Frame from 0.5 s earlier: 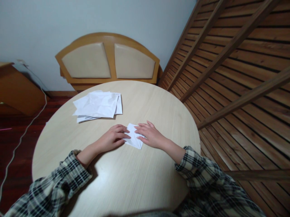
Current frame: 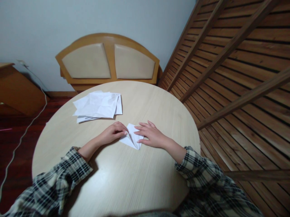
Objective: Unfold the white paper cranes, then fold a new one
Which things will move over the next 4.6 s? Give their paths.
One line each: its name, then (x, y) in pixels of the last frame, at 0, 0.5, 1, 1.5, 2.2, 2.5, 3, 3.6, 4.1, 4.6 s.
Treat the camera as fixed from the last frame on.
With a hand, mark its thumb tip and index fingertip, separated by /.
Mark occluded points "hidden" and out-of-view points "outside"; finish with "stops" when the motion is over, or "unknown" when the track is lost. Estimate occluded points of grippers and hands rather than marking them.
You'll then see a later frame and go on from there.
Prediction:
folded white origami paper: (133, 137) (133, 137) (132, 133) (134, 132) (134, 129) (134, 129) (134, 130) (134, 132) stops
left hand: (127, 133)/(128, 135) (131, 131)/(128, 132) (131, 128)/(130, 129) (132, 134)/(132, 131) (135, 140)/(132, 127) (136, 140)/(131, 127) (136, 142)/(133, 125) (135, 142)/(133, 127) (130, 136)/(131, 132) (130, 138)/(130, 131)
right hand: (137, 142)/(133, 134) (137, 143)/(134, 135) (135, 139)/(134, 133) (139, 138)/(135, 133) (137, 139)/(134, 131) (137, 139)/(134, 131) (138, 135)/(135, 127) (135, 138)/(134, 124) (139, 131)/(138, 127) (143, 134)/(139, 131)

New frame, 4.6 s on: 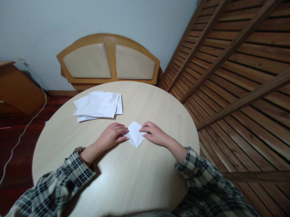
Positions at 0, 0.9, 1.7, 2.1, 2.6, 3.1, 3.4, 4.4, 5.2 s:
left hand: (129, 139)/(130, 132) (127, 138)/(129, 132) (124, 134)/(128, 133) (126, 134)/(129, 131) (127, 134)/(129, 133) (127, 133)/(128, 131) (128, 133)/(132, 129) (131, 130)/(137, 125) (125, 125)/(131, 119)
right hand: (142, 135)/(138, 132) (142, 136)/(138, 133) (142, 139)/(138, 133) (142, 140)/(138, 133) (141, 140)/(137, 132) (140, 133)/(135, 127) (141, 132)/(133, 129) (138, 124)/(135, 126) (141, 124)/(136, 121)

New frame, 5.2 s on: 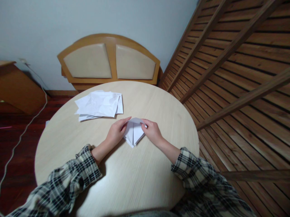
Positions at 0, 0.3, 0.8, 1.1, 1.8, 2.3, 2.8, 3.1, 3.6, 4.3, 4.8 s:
left hand: (126, 125)/(132, 118) (128, 123)/(132, 117) (127, 127)/(134, 122) (127, 131)/(134, 128) (128, 123)/(128, 123) (127, 125)/(127, 124) (128, 124)/(125, 126) (127, 123)/(123, 126) (127, 122)/(127, 122) (127, 125)/(129, 123) (128, 127)/(130, 124)
right hand: (142, 124)/(136, 120) (141, 123)/(136, 121) (143, 126)/(136, 124) (145, 130)/(136, 128) (141, 123)/(140, 126) stops

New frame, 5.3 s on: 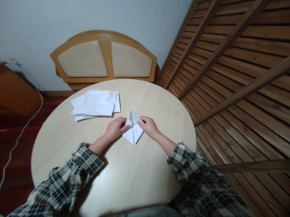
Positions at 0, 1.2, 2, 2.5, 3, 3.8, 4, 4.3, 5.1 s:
folded white origami paper: (133, 128) (133, 128) (133, 128) (133, 129) (134, 131) (135, 130) (135, 130) (135, 130) (132, 134)
left hand: (131, 125)/(127, 125) (127, 125)/(125, 126) (123, 126)/(125, 126) (125, 124)/(126, 126) (128, 125)/(128, 126) (131, 128)/(128, 121) (131, 127)/(129, 122) (131, 127)/(129, 122) (129, 120)/(130, 120)
right hand: (138, 122)/(138, 124) (138, 122)/(138, 124) (138, 122)/(138, 124) (138, 122)/(137, 124) (131, 127)/(138, 126) (136, 119)/(137, 124) (136, 118)/(137, 123) (136, 118)/(137, 120) (132, 122)/(133, 125)

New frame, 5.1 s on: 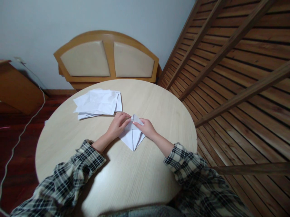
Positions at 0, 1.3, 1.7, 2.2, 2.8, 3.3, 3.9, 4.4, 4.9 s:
folded white origami paper: (132, 134) (129, 138) (128, 139) (130, 136) (133, 130) (132, 128) (134, 126) stops
left hand: (130, 119)/(131, 120) (127, 118)/(125, 122) (126, 118)/(126, 121) (129, 119)/(130, 113) (133, 124)/(129, 126) (131, 123)/(129, 124) (132, 121)/(129, 123) (134, 120)/(132, 122) (134, 121)/(132, 122)
right hand: (133, 122)/(134, 125) (131, 123)/(131, 128) (130, 124)/(131, 129) (133, 121)/(133, 124) (136, 119)/(134, 120) (139, 122)/(135, 116) (143, 122)/(139, 116) (142, 123)/(139, 117) (141, 124)/(139, 114)

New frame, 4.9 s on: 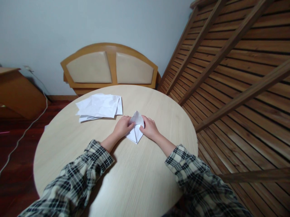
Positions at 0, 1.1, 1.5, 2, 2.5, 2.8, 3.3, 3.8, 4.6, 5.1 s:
right hand: (141, 126)/(139, 117) (141, 126)/(139, 125) (138, 126)/(139, 126) (137, 126)/(139, 125) (137, 126)/(139, 126) (137, 125)/(138, 126) (136, 123)/(138, 125) (136, 121)/(136, 123) (137, 118)/(136, 119) (140, 126)/(139, 125)

